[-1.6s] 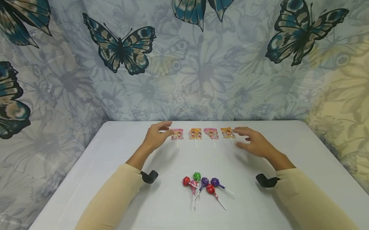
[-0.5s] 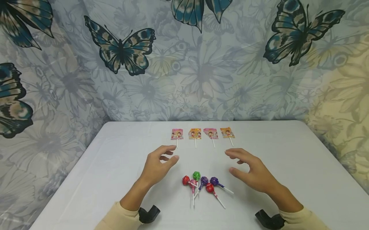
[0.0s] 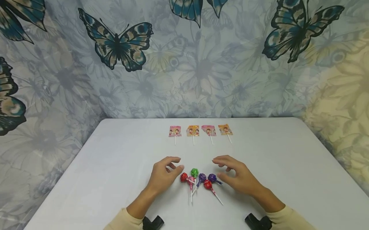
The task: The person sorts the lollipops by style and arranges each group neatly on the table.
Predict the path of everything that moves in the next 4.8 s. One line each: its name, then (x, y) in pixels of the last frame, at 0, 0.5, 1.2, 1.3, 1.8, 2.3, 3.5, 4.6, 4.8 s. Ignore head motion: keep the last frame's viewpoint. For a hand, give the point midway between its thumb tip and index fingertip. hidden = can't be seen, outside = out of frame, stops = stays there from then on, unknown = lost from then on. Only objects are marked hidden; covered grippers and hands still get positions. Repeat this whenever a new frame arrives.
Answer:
red round lollipop: (184, 177) (184, 177) (184, 178) (184, 177) (182, 174) (182, 171) (165, 148) (169, 148) (169, 148)
left hand: (187, 164) (190, 171) (192, 178) (192, 178) (189, 173) (189, 170) (171, 147) (175, 148) (175, 148)
right hand: (220, 169) (217, 174) (217, 179) stops

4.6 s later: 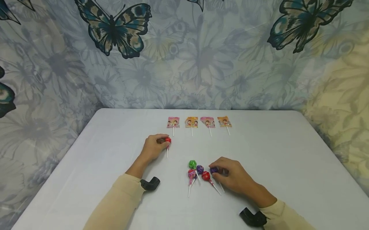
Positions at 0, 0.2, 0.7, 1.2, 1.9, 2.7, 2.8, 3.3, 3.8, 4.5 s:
purple round lollipop: (214, 171) (214, 171) (215, 169) (214, 168) (216, 159) (199, 138) (197, 136) (187, 133) (183, 137) (179, 140)
right hand: (216, 173) (216, 172) (217, 171) (217, 170) (218, 160) (202, 138) (200, 136) (189, 133) (185, 137) (182, 140)

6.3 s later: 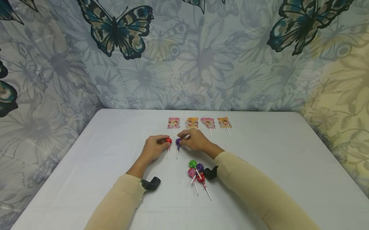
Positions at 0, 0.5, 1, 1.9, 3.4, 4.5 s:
red round lollipop: (201, 178) (201, 178) (201, 178) (201, 178) (206, 176) (200, 139)
right hand: (184, 140) (189, 138) (199, 146) (207, 171) (210, 175) (205, 138)

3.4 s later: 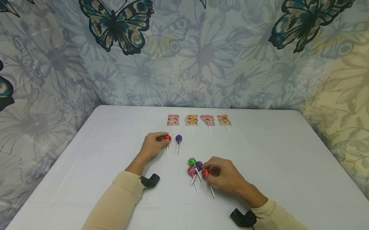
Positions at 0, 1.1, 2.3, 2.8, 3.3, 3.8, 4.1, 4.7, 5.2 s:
red round lollipop: (205, 173) (200, 136) (191, 138) stops
right hand: (210, 173) (205, 136) (195, 137) (194, 139) (194, 139) (193, 139) (195, 138) (201, 133) (204, 142)

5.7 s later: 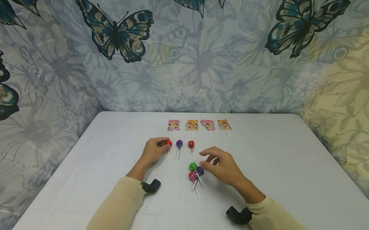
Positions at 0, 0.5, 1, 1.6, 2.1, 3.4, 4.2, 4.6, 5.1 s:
purple round lollipop: (200, 171) (200, 171) (200, 169) (202, 169) (203, 167) (208, 156) (208, 139) (206, 137) (203, 140)
right hand: (205, 160) (204, 164) (203, 169) (204, 170) (206, 168) (212, 156) (212, 139) (210, 137) (207, 140)

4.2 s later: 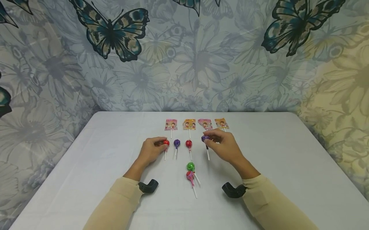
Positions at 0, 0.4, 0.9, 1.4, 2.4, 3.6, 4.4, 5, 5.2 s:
right hand: (210, 138) (207, 136) (204, 139) (204, 141) (207, 137) (194, 162) (193, 167) stops

